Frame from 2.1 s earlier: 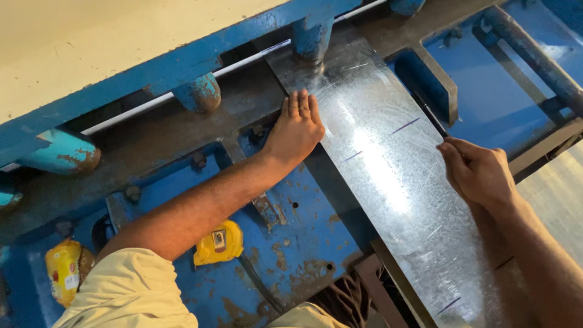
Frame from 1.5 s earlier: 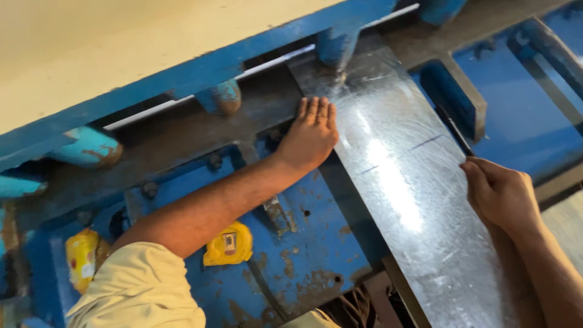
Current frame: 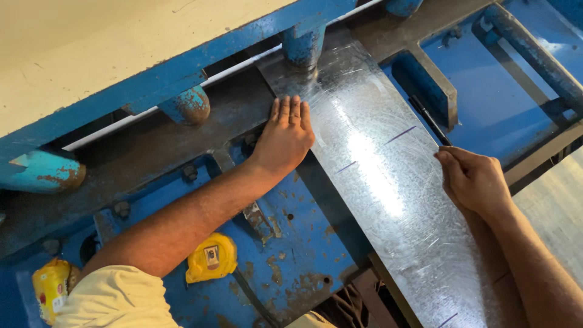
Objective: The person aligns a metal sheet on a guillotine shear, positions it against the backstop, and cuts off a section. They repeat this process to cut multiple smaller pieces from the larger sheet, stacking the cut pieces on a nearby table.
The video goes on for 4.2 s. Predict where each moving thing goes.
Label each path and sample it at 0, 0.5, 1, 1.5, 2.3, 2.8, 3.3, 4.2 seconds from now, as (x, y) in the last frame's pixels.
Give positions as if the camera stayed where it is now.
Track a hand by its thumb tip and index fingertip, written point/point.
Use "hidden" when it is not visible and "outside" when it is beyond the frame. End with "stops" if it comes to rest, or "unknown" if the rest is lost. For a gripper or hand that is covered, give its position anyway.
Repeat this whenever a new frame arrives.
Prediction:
galvanized metal sheet strip: (394, 190) (387, 178) (389, 178) (389, 178) (389, 178) (388, 182) (388, 180) (388, 189)
left hand: (300, 125)/(303, 102) (300, 133)/(300, 101) (297, 130)/(301, 102) (297, 129)/(301, 101) (287, 123)/(297, 99) (288, 125)/(297, 99) stops

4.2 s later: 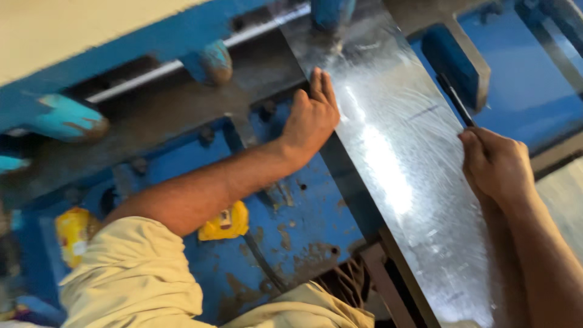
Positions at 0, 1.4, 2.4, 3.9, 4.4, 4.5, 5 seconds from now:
galvanized metal sheet strip: (412, 169) (434, 178) (432, 185) (432, 202) (433, 198) (432, 196) (427, 193)
left hand: (315, 98)/(321, 71) (340, 116)/(338, 104) (320, 90)/(325, 65) (321, 88)/(325, 64) (319, 89)/(321, 64) (318, 91)/(321, 66) (315, 93)/(321, 68)
right hand: (466, 134)/(465, 136) (467, 94)/(466, 93) (455, 141)/(461, 120) (458, 143)/(464, 105) (491, 185)/(492, 157) (489, 191)/(489, 165) (490, 185)/(480, 171)

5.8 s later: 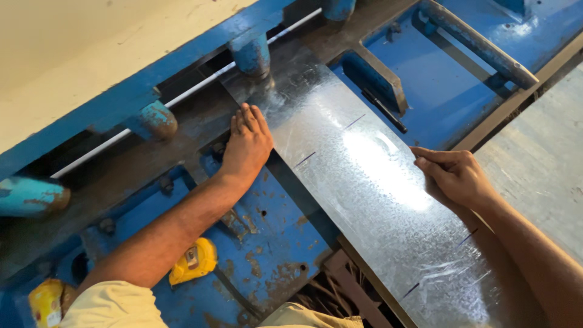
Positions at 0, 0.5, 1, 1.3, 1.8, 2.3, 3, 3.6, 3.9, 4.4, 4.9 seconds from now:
galvanized metal sheet strip: (375, 190) (368, 171) (367, 169) (369, 178) (371, 178) (369, 172) (369, 174) (368, 175) (368, 175) (364, 184) (359, 186)
left hand: (254, 124)/(250, 105) (254, 125)/(250, 105) (252, 125)/(252, 106) (253, 130)/(252, 109) (255, 132)/(256, 115) (258, 135)/(260, 118) (258, 138)/(262, 121) (259, 138)/(261, 121) (258, 137)/(262, 119) (264, 138)/(270, 119) (271, 143)/(272, 136)
right hand: (421, 161)/(415, 151) (429, 160)/(424, 149) (431, 157)/(428, 147) (429, 162)/(425, 152) (427, 166)/(424, 158) (426, 165)/(425, 154) (427, 164)/(425, 154) (424, 163)/(422, 154) (428, 160)/(426, 152) (388, 125)/(388, 121) (393, 123)/(404, 99)

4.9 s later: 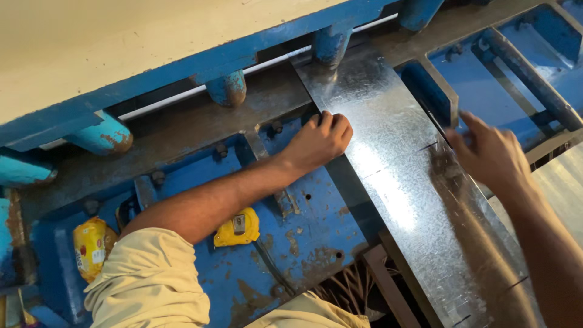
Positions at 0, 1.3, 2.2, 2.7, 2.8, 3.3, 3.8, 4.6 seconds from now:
galvanized metal sheet strip: (414, 187) (415, 196) (419, 198) (417, 203) (421, 203) (425, 211) stops
left hand: (335, 130)/(338, 123) (320, 119)/(321, 114) stops
right hand: (452, 137)/(465, 117) (455, 168)/(455, 161) (455, 169)/(455, 161) (435, 315)/(460, 252) outside/(450, 284) outside/(460, 308) outside/(465, 304) outside/(461, 314)

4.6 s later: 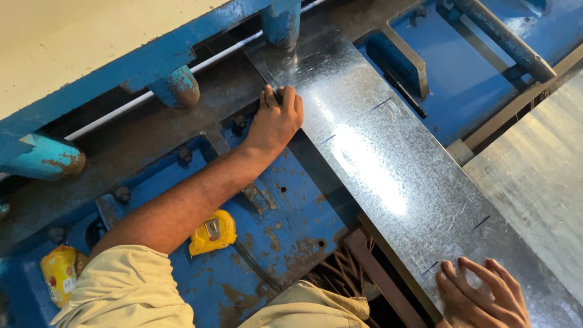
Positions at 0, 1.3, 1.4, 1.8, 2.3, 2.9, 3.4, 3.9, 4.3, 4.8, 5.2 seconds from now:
galvanized metal sheet strip: (397, 179) (398, 176) (395, 171) (396, 165) (397, 177) (394, 176) (393, 177) (393, 178) (393, 178) (396, 187) (397, 193)
left hand: (282, 100)/(282, 95) (282, 100)/(282, 93) (278, 98)/(279, 93) (276, 96)/(278, 92) (287, 105)/(289, 93) (294, 112)/(293, 102) (292, 114)/(293, 103) (293, 114)/(293, 103) (296, 115)/(294, 101) (294, 112)/(294, 100) (274, 95)/(274, 78)
right hand: (433, 305)/(442, 276) (443, 288)/(443, 275) (449, 290)/(441, 271) (448, 279)/(439, 261) (428, 300)/(444, 271) (492, 274)/(499, 250) (483, 290)/(485, 277) (486, 286)/(493, 274) (484, 287)/(494, 255) outside/(502, 324) outside/(463, 300)

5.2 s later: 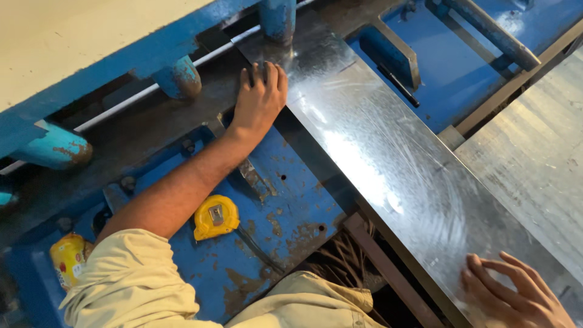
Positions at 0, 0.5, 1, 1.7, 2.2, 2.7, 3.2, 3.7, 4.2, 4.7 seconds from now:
galvanized metal sheet strip: (396, 169) (394, 187) (385, 168) (378, 166) (376, 166) (376, 166) (378, 154) (377, 151) (377, 156) (377, 159)
left hand: (274, 81)/(273, 65) (301, 113)/(299, 106) (284, 92)/(285, 82) (282, 94)/(279, 70) stops
right hand: (467, 303)/(465, 269) (381, 190)/(382, 133) (360, 93)/(375, 63) stops

